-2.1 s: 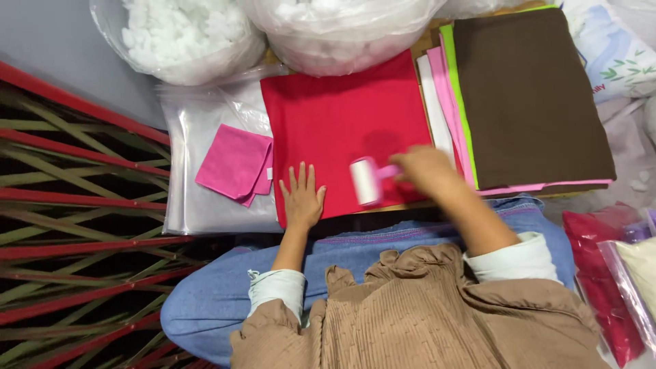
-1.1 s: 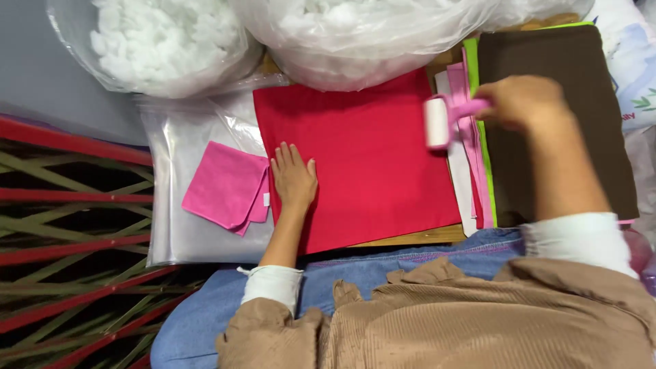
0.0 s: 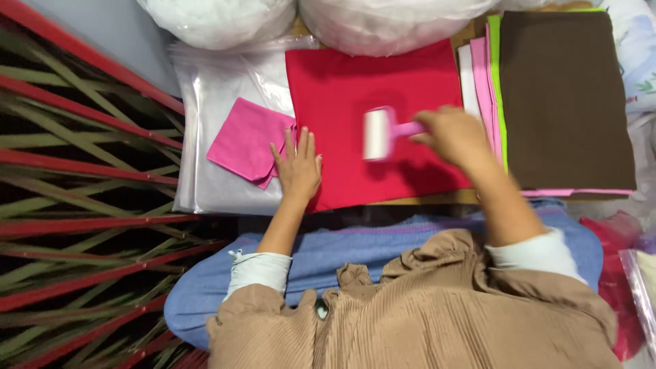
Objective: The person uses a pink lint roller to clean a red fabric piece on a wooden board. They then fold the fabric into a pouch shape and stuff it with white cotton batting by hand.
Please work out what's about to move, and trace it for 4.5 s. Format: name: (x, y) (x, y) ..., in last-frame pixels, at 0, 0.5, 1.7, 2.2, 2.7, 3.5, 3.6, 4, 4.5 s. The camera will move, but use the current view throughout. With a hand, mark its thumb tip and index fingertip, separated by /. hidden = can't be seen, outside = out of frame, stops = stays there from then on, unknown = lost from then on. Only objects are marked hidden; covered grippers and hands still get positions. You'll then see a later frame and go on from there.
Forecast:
pink lint roller: (391, 131) (365, 178) (410, 165) (415, 152) (383, 114) (429, 47) (461, 56) (473, 64) (367, 111)
red fabric piece: (374, 121) (380, 120) (372, 121) (374, 122) (365, 116) (376, 119) (375, 119) (395, 119) (381, 117)
left hand: (318, 156)/(310, 134) (313, 173)/(306, 154) (309, 172)/(299, 153) (318, 169)/(304, 149) (314, 145)/(303, 125) (314, 83)/(293, 63) (345, 91)/(330, 65) (429, 105)/(423, 78) (308, 119)/(305, 100)
right hand: (420, 140)/(423, 123) (397, 184)/(398, 167) (428, 171)/(430, 154) (441, 159)/(442, 143) (414, 118)/(417, 102) (451, 49)/(455, 35) (492, 59)/(498, 44) (513, 83)/(515, 56) (396, 115)/(397, 100)

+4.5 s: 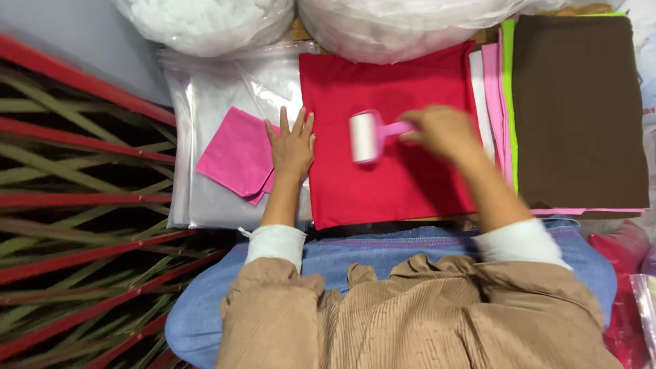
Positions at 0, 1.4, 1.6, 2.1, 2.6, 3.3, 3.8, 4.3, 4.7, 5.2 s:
pink lint roller: (376, 134) (430, 212) (374, 209) (405, 198) (365, 179) (483, 105) (493, 66) (466, 121) (542, 167) (568, 142)
red fabric piece: (390, 138) (389, 147) (394, 138) (389, 140) (383, 148) (389, 142) (386, 130) (389, 137) (393, 142) (375, 142)
left hand: (314, 137)/(312, 116) (316, 200)/(314, 180) (340, 191)/(331, 168) (355, 183)/(342, 159) (333, 186)/(322, 164) (319, 127)/(305, 106) (326, 88)/(310, 64) (362, 159)/(350, 130) (348, 180)/(333, 157) (338, 126)/(327, 104)
right hand: (407, 141)/(408, 124) (449, 218)/(452, 201) (408, 216)/(412, 196) (443, 204)/(444, 184) (399, 181)/(398, 163) (498, 106)/(504, 90) (520, 70)/(524, 52) (504, 140)/(508, 120) (575, 190)/(578, 171) (487, 121)/(500, 95)

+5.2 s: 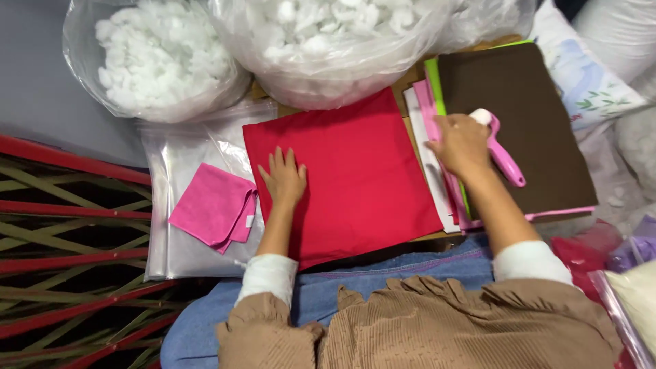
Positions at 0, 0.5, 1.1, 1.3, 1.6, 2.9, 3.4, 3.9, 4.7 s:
pink lint roller: (494, 144) (494, 144) (494, 144) (494, 144) (494, 144) (488, 135) (379, 232) (416, 218) (366, 170)
red fabric piece: (340, 177) (347, 182) (368, 182) (360, 177) (363, 174) (355, 164) (355, 169) (352, 168) (351, 175)
left hand: (304, 169)/(291, 151) (268, 137)/(270, 133) (149, 230)/(145, 233) (253, 247)/(258, 250) (292, 253)/(292, 241) (342, 208)/(322, 185) (317, 229)/(305, 210) (314, 222)/(299, 203) (328, 184)/(311, 165)
right hand: (430, 143)/(436, 120) (394, 121)/(408, 102) (580, 156)/(578, 134) (480, 195)/(467, 188) (452, 208)/(438, 196) (497, 146)/(512, 145) (399, 231)/(399, 219) (437, 216)/(430, 200) (389, 159)/(385, 155)

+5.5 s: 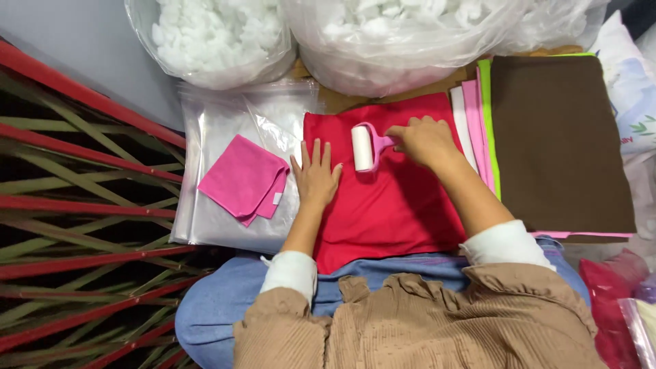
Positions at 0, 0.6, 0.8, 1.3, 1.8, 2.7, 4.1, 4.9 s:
pink lint roller: (373, 146) (408, 99) (439, 99) (380, 144) (409, 160) (414, 211) (393, 139) (541, 104)
red fabric piece: (386, 184) (387, 164) (385, 166) (383, 172) (385, 148) (369, 155) (371, 178) (370, 169)
left hand: (337, 166)/(322, 146) (320, 131)/(307, 111) (335, 133)/(322, 112) (344, 130)/(334, 109) (367, 162)/(349, 140) (361, 185)/(343, 164) (340, 150)/(326, 130) (374, 136)/(362, 113)
right hand: (403, 146)/(398, 135) (435, 100)/(430, 91) (459, 103)/(463, 92) (413, 146)/(409, 136) (444, 165)/(440, 151) (453, 216)/(444, 202) (422, 143)/(416, 128) (549, 122)/(569, 106)

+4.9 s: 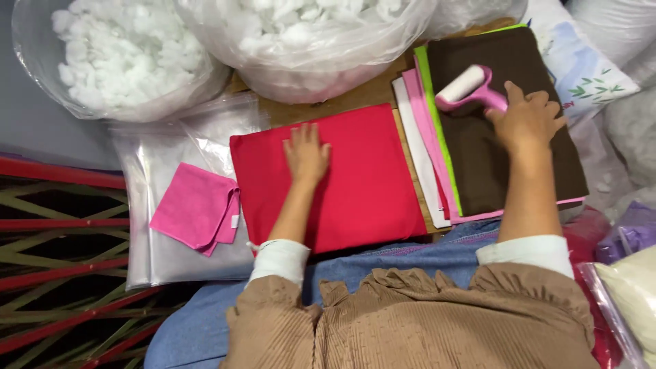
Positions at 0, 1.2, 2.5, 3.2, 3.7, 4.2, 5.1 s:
pink lint roller: (476, 92) (537, 206) (474, 101) (386, 153) (366, 192) (358, 206) (304, 160)
red fabric piece: (328, 179) (344, 247) (328, 162) (325, 167) (325, 160) (323, 164) (315, 167)
left hand: (326, 146)/(310, 125) (142, 248)/(117, 243) (265, 191)/(252, 180) (277, 197)/(263, 179) (309, 209)/(290, 191) (316, 214)/(297, 196) (267, 187)/(252, 170)
right hand: (486, 109)/(502, 89) (584, 179)/(582, 170) (492, 127)/(510, 124) (410, 157)/(408, 141) (402, 198)/(397, 181) (393, 209)/(384, 195) (337, 158)/(332, 143)

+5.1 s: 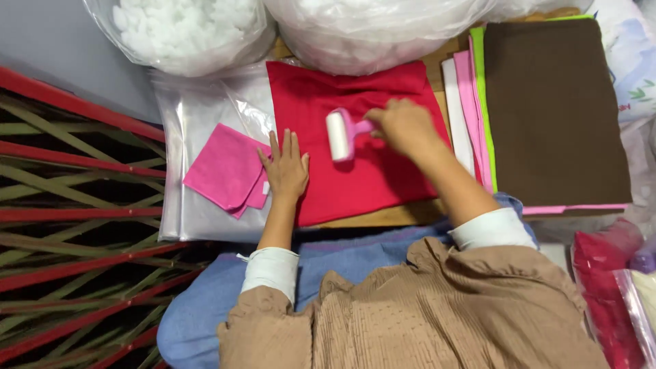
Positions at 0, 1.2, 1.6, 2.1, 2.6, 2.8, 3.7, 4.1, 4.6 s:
pink lint roller: (350, 132) (377, 163) (393, 180) (382, 194) (343, 189) (372, 185) (399, 154) (395, 123) (380, 97)
red fabric piece: (357, 141) (366, 142) (368, 144) (364, 147) (370, 144) (367, 144) (360, 144) (361, 138) (365, 132)
left hand: (306, 156)/(293, 136) (295, 179)/(286, 160) (305, 200)/(297, 179) (304, 199)/(294, 178) (310, 193)/(304, 173) (306, 198)/(299, 177) (305, 179)/(305, 160) (296, 142)/(287, 124) (288, 104)/(280, 85)
right hand: (385, 135)/(382, 118) (400, 164)/(399, 149) (415, 184)/(413, 168) (412, 199)/(405, 183) (375, 194)/(370, 177) (394, 186)/(389, 171) (414, 155)/(411, 143) (415, 125)/(412, 114) (401, 91)/(395, 75)

